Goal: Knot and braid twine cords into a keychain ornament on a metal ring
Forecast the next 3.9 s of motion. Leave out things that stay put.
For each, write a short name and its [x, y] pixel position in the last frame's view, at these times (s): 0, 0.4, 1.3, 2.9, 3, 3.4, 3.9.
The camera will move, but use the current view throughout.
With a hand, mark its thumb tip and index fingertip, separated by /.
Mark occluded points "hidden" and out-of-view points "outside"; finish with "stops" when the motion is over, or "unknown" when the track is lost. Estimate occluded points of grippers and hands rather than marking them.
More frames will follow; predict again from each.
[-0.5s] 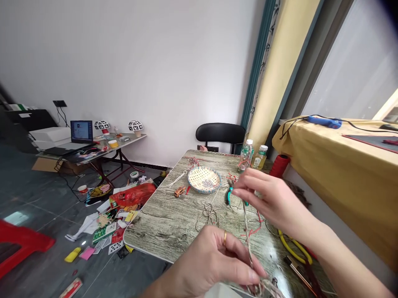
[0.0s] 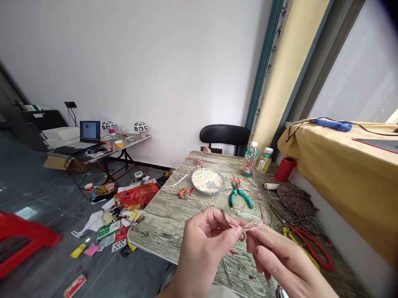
braided twine keychain ornament: [245, 230] [247, 237] [250, 249] [243, 238] [247, 250] [248, 266] [252, 248]
left hand: [242, 228]/[236, 229] [248, 235]/[240, 238] [258, 254]/[233, 232] [247, 241]/[239, 235] [250, 249]/[242, 242] [250, 263]/[251, 259] [255, 243]/[251, 258]
right hand: [249, 253]/[237, 251] [249, 231]/[245, 239] [258, 252]/[256, 257] unknown

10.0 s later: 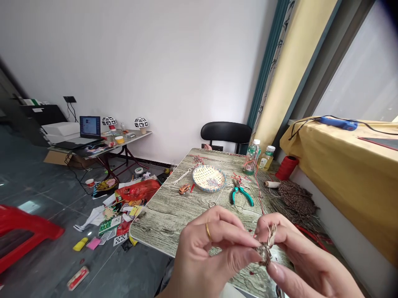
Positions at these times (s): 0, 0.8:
braided twine keychain ornament: [266, 250] [245, 231]
left hand: [259, 255]/[264, 250] [243, 231]/[234, 230]
right hand: [266, 263]/[256, 248] [318, 212]/[313, 206]

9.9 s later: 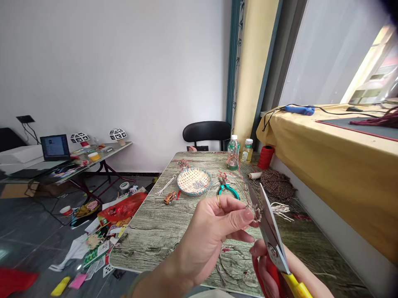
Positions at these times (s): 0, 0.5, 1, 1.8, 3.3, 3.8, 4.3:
braided twine keychain ornament: [257, 214] [252, 207] [238, 200] [226, 203] [225, 213] [232, 223] [237, 232]
red and yellow handled scissors: hidden hidden hidden [296, 223] [306, 232] stops
metal-topped lighter: hidden hidden hidden [297, 264] [284, 255] hidden hidden
left hand: [256, 213]/[252, 216] [251, 205]/[248, 208] [236, 198]/[235, 203] [224, 200]/[222, 206] [227, 210]/[222, 210] [232, 218]/[226, 214] [235, 221]/[236, 224]

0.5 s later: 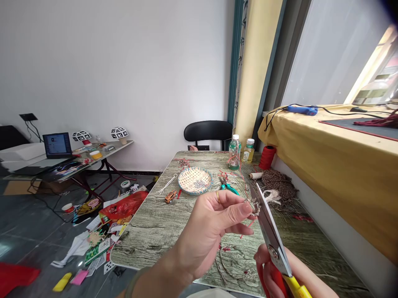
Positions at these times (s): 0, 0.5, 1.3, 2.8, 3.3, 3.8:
braided twine keychain ornament: [254, 207] [240, 200] [228, 203] [227, 212] [234, 223] [239, 232]
red and yellow handled scissors: hidden hidden [298, 224] [309, 233] stops
metal-topped lighter: hidden hidden [299, 265] [287, 255] hidden hidden
left hand: [254, 205]/[250, 208] [239, 198]/[238, 202] [226, 199]/[224, 206] [229, 210]/[224, 210] [234, 218]/[228, 213] [237, 221]/[238, 224]

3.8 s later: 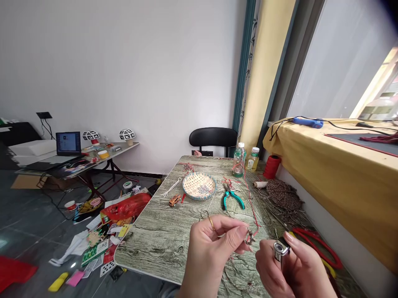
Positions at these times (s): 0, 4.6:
left hand: [248, 226]/[249, 229] [241, 242]/[258, 243]

